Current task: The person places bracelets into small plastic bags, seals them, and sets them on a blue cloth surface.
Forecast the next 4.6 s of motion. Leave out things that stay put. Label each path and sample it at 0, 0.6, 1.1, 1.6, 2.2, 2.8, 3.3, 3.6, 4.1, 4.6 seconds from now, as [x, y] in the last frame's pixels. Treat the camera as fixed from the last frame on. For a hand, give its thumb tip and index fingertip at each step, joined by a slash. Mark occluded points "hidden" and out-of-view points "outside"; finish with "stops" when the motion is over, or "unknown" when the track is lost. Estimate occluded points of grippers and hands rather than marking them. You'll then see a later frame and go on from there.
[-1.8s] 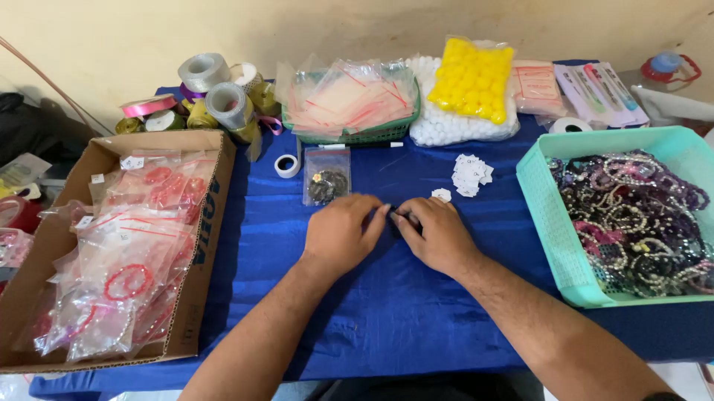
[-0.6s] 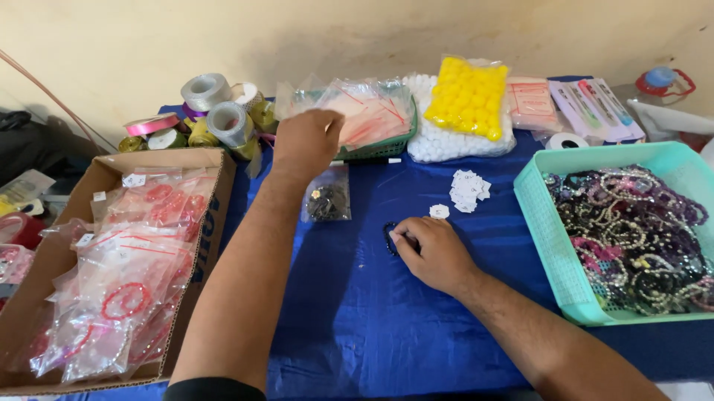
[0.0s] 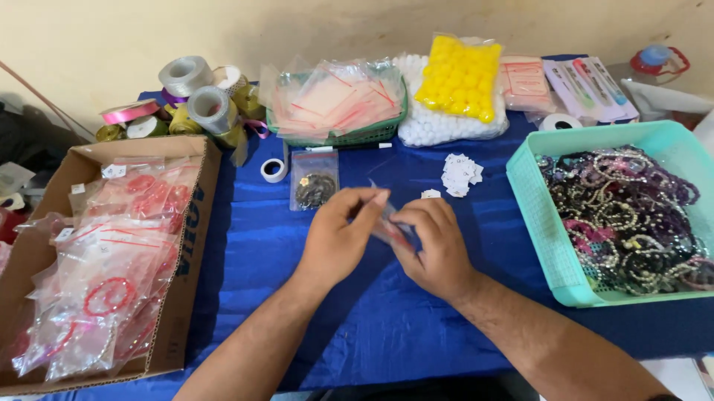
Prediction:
black beaded bracelet: hidden hidden [389, 213] hidden hidden [399, 224] [395, 234] [404, 219] [394, 239] [382, 256]
small clear zip bag: [389, 223] [378, 242] [377, 257] [372, 249] [359, 236] [357, 237] [360, 235] [364, 237] [375, 256] [379, 259]
left hand: [380, 203]/[383, 195] [376, 225]/[383, 221] [372, 229]/[384, 232] [373, 219]/[377, 227] [358, 207]/[363, 210] [357, 207]/[361, 213] [361, 212]/[362, 214] [363, 215]/[365, 213] [378, 234]/[387, 226] [380, 237]/[389, 224]
right hand: [394, 236]/[401, 214] [394, 232]/[391, 221] [385, 232]/[400, 236] [389, 226]/[400, 225] [393, 222]/[401, 203] [396, 230]/[405, 213] [401, 239]/[407, 231] [407, 209]/[408, 207] [406, 217]/[402, 211] [411, 221]/[403, 214]

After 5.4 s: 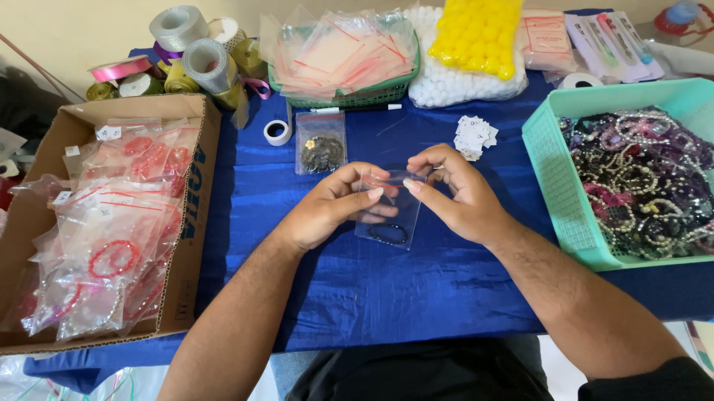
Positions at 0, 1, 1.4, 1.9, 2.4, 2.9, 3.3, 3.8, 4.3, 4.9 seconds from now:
black beaded bracelet: [387, 234] [388, 245] [385, 245] [383, 244] stops
small clear zip bag: [389, 212] [390, 226] [387, 224] [387, 226] [387, 226] [390, 224] [388, 225] stops
left hand: [375, 192]/[385, 177] [381, 195]/[397, 188] [383, 198]/[396, 180] [384, 204]/[398, 183] [386, 202]/[400, 187] stops
right hand: [412, 190]/[412, 167] [407, 203]/[410, 202] [410, 200]/[410, 195] [399, 221]/[400, 202] [401, 222]/[407, 222] [404, 213]/[418, 195] [407, 206]/[416, 202] [412, 199]/[415, 200] [402, 217]/[397, 189] [400, 220]/[402, 216]

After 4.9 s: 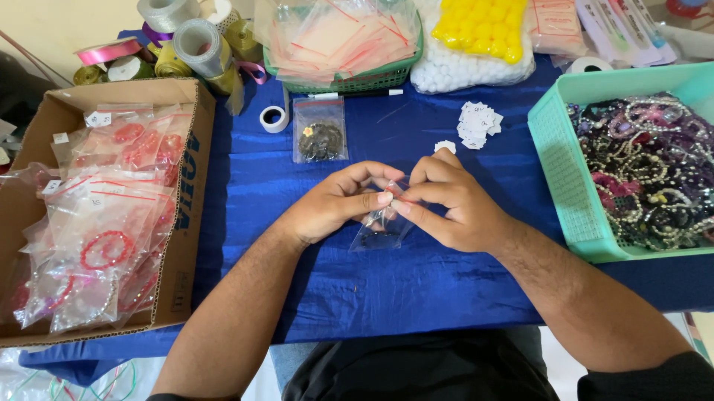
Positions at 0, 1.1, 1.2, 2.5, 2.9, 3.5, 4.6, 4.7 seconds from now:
small clear zip bag: [383, 218] [392, 207] [390, 204] [384, 206] [384, 214] [379, 215] [390, 212] [390, 212]
left hand: [386, 195]/[401, 179] [376, 175]/[393, 178] [373, 171]/[391, 175] [378, 179]/[383, 181] [382, 184]/[387, 185] [384, 187]/[386, 188] [376, 180]/[387, 181] [377, 180]/[388, 181]
right hand: [401, 212]/[402, 207] [412, 186]/[417, 166] [412, 180]/[422, 179] [411, 181]/[417, 182] [403, 189]/[411, 188] [405, 188]/[410, 191] [404, 182]/[411, 185] [405, 182]/[413, 185]

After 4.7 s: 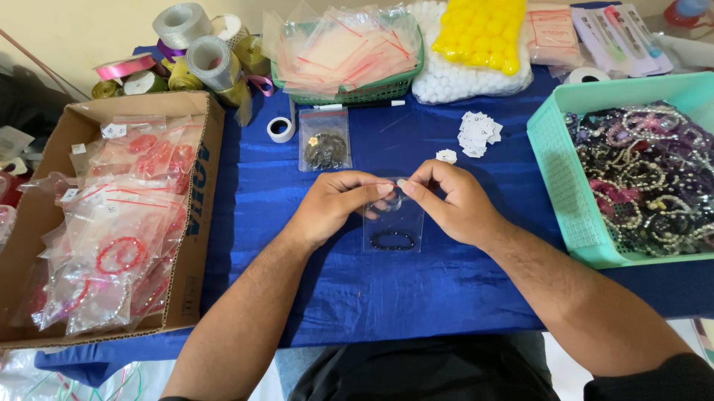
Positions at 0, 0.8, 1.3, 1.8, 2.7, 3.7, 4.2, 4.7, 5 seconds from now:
right hand: [407, 189]/[415, 192] [411, 182]/[416, 187] [401, 200]/[402, 194] [400, 198]/[402, 199] [400, 195]/[402, 196] [402, 193]/[404, 196] [404, 195]/[405, 196] [402, 194]/[409, 195] [403, 193]/[413, 190]

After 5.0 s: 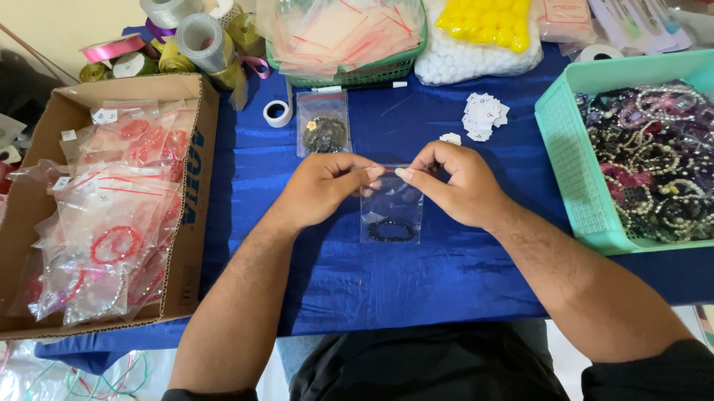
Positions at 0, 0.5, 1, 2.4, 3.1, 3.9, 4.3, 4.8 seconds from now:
black beaded bracelet: [392, 231] [384, 225] [401, 208] [323, 134] stops
small clear zip bag: [392, 205] [386, 199] [402, 179] [326, 116] [326, 122] stops
dark beaded bracelet: hidden hidden hidden hidden hidden outside outside [403, 194]
left hand: [371, 173]/[381, 175] [363, 163]/[372, 169] [394, 191]/[383, 147] [335, 136]/[323, 111] [395, 201]/[394, 194] [391, 194]/[386, 187] [390, 190]/[390, 172] [394, 189]/[397, 183]
right hand: [405, 179]/[414, 175] [409, 172]/[428, 173] [435, 141]/[431, 157] [425, 147]/[411, 157] [707, 91]/[706, 79] outside outside [415, 193]/[410, 187]

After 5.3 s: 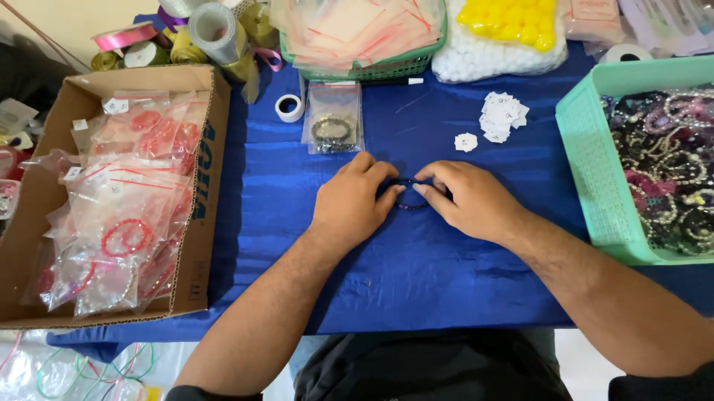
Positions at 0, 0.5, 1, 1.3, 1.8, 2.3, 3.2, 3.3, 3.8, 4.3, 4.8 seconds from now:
dark beaded bracelet: [408, 194] [408, 200] [406, 203] [410, 201] [410, 201] hidden hidden hidden hidden hidden [434, 187]
small clear zip bag: hidden hidden hidden [396, 7] [434, 175] [401, 219] [404, 237] [405, 239] [388, 216] [377, 205] [376, 207]
left hand: [401, 189]/[394, 175] [363, 34]/[355, 23] [359, 35]/[352, 38] outside [408, 172]/[428, 181] [392, 155]/[391, 168] [406, 207]/[409, 214] [409, 204]/[414, 218] [395, 185]/[396, 188] [384, 176]/[383, 171] [388, 184]/[386, 175]
right hand: [420, 195]/[422, 180] [421, 194]/[423, 187] [418, 200]/[420, 192] [423, 186]/[424, 169] [451, 164]/[435, 157] [424, 197]/[423, 182] [417, 196]/[420, 207] [418, 192]/[428, 208] [421, 195]/[428, 196] [416, 220]/[416, 182] [429, 179]/[438, 173]

